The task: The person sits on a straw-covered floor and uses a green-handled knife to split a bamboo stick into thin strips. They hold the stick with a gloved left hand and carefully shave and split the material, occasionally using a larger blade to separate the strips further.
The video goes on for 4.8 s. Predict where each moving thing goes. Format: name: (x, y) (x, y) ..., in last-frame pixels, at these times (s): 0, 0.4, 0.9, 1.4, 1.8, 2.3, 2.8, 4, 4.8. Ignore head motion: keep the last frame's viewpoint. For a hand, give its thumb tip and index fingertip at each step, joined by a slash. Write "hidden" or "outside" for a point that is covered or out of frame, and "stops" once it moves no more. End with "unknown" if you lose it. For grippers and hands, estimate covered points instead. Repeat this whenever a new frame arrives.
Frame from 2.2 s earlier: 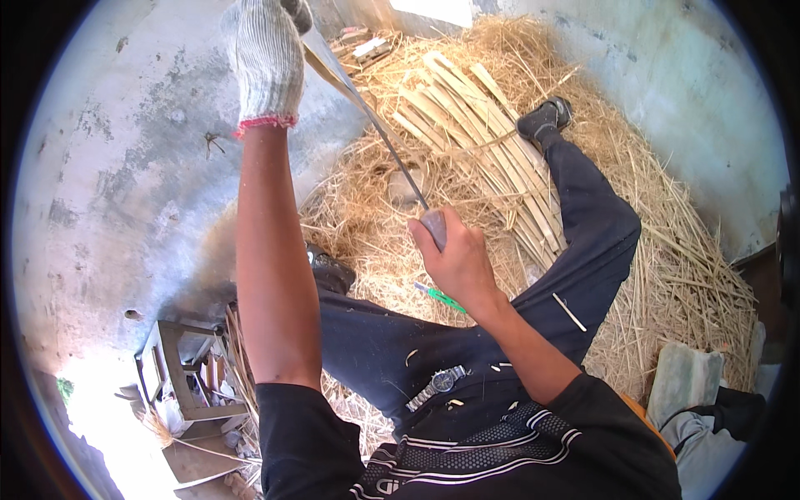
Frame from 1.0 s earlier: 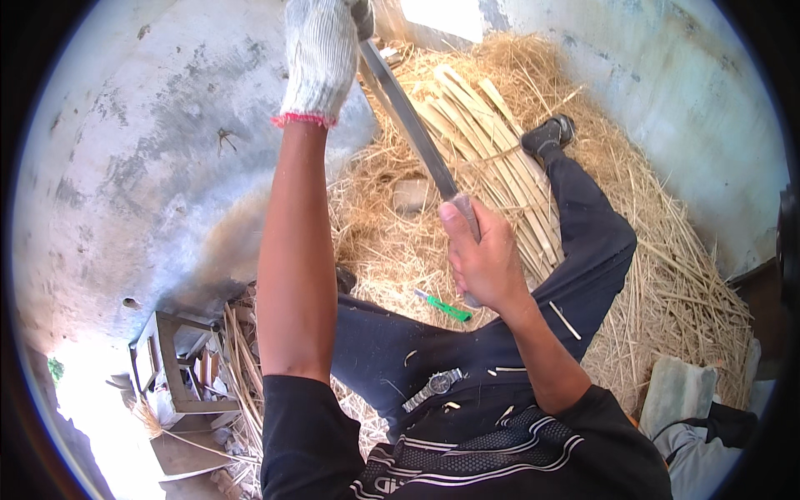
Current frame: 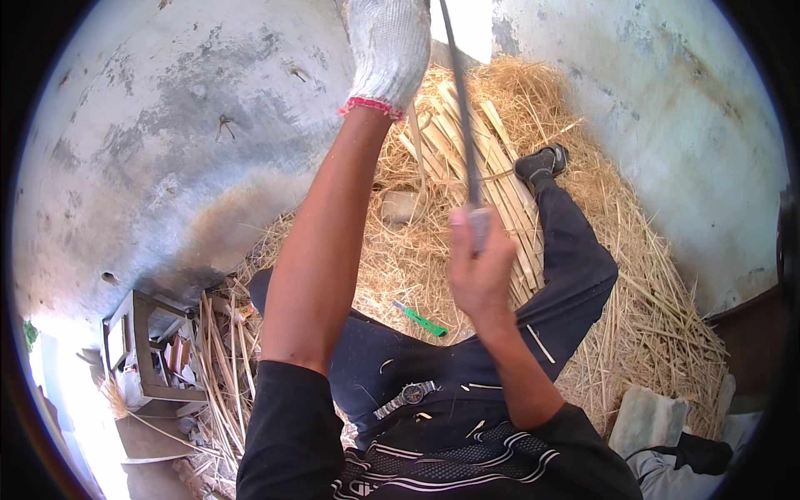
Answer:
long knife with wooden handle: (470, 156) (464, 181) (445, 212) (402, 188) (382, 197) (397, 213) (429, 228) (419, 211) (404, 208)
long bamboo strip: (414, 122) (433, 127) (405, 97) (382, 105) (361, 114) (350, 124) (367, 117) (365, 125) (359, 125)
left hand: outside/(415, 1) outside/(439, 3) outside outside (295, 2)/(313, 22) (272, 28)/(281, 46) (307, 9)/(307, 40) (292, 16)/(311, 42) (316, 31)/(313, 70)
right hand: (452, 213)/(459, 227) (487, 208)/(475, 246) (447, 239)/(449, 260) (406, 240)/(413, 253) (383, 245)/(401, 257) (388, 238)/(403, 247) (425, 242)/(427, 247) (422, 231)/(426, 262) (411, 240)/(417, 281)

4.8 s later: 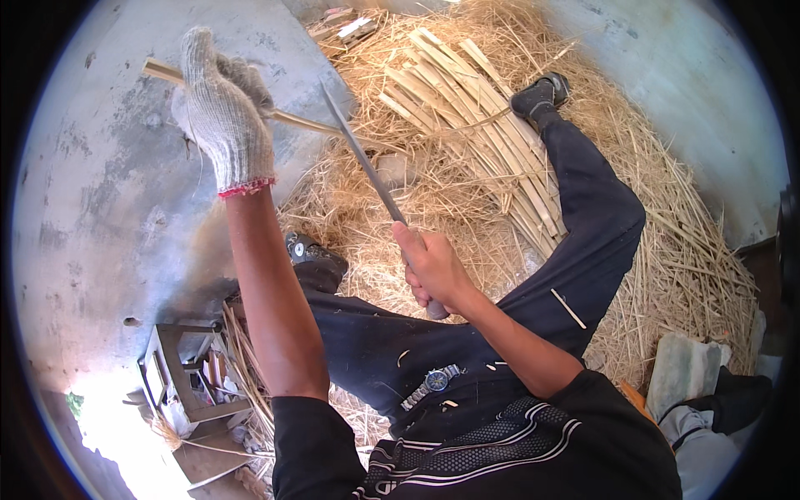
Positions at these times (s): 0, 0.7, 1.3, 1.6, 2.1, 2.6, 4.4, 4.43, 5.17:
long knife with wooden handle: (381, 190) (350, 185) (345, 184) (334, 188) (389, 171) (364, 171) (383, 185) (390, 186) (383, 171)
long bamboo strip: (290, 119) (305, 123) (274, 146) (264, 151) (280, 140) (287, 126) (296, 138) (298, 137) (323, 111)
left hand: (203, 36)/(214, 80) (185, 53)/(220, 105) (165, 85)/(202, 131) (150, 113)/(193, 152) (173, 86)/(219, 134) (166, 85)/(210, 123) (185, 73)/(222, 122) (187, 72)/(225, 122) (259, 35)/(286, 93)
right hand: (396, 226)/(414, 268) (364, 215)/(393, 254) (341, 204)/(369, 241) (337, 207)/(366, 239) (385, 193)/(405, 231) (368, 197)/(389, 244) (379, 201)/(396, 222) (391, 201)/(405, 225) (383, 198)/(404, 238)

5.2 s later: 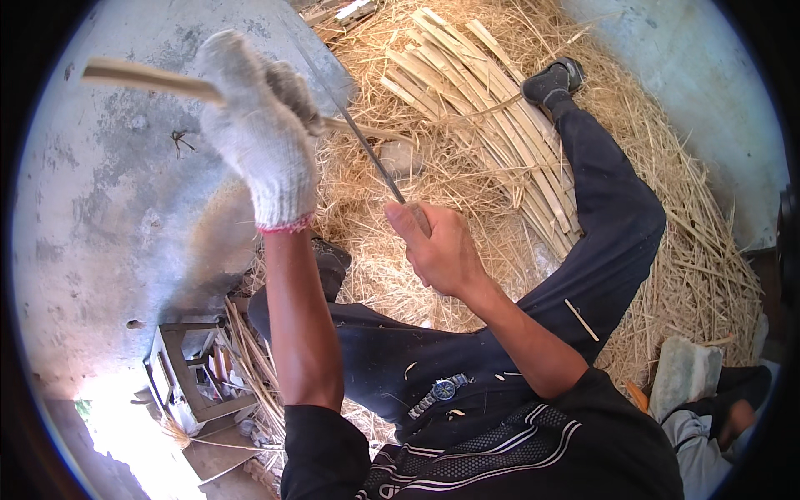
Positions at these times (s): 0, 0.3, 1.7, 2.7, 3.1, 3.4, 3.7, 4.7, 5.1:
long knife with wooden handle: (385, 175) (360, 194) (398, 181) (372, 196) (393, 191) (359, 195) (408, 184) (438, 203) (403, 159)
long bamboo strip: (306, 116) (299, 127) (275, 189) (271, 174) (266, 203) (263, 197) (271, 188) (275, 138) (270, 90)
left hand: (213, 29)/(259, 96) (167, 64)/(226, 120) (142, 168)/(199, 200) (152, 139)/(196, 172) (157, 180)/(197, 201) (160, 163)/(196, 190) (173, 142)/(208, 182) (174, 79)/(204, 122) (227, 51)/(232, 62)
right hand: (386, 209)/(410, 249) (374, 227)/(400, 259) (402, 204)/(413, 238) (376, 210)/(401, 248) (393, 213)/(408, 245) (376, 221)/(402, 247) (416, 205)/(429, 233) (435, 209)/(444, 238) (408, 183)/(420, 221)

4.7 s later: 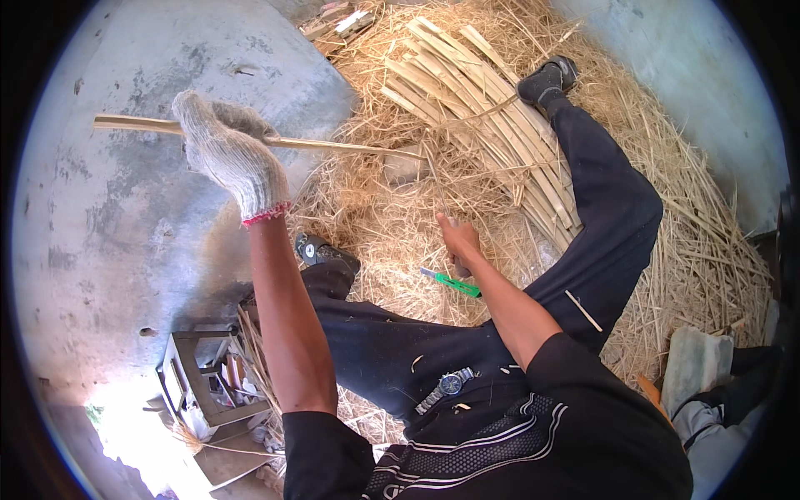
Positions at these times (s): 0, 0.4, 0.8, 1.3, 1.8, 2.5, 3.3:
long knife with wooden handle: (441, 203) (404, 161) (368, 151) (385, 185) (328, 186) (381, 193) (454, 184)
long bamboo strip: (281, 141) (276, 99) (271, 106) (270, 121) (272, 117) (277, 130) (165, 246)
left hand: (189, 90)/(218, 127) (236, 65)/(240, 74) (235, 67)/(232, 87) (214, 89)/(220, 112) (232, 85)/(239, 99) (216, 106)/(220, 114) (45, 278)/(60, 264)
right hand: (438, 209)/(449, 237) (409, 183)/(423, 219) (379, 182)/(395, 226) (385, 210)/(404, 250) (337, 229)/(367, 265) (385, 209)/(404, 244) (476, 186)/(450, 214)

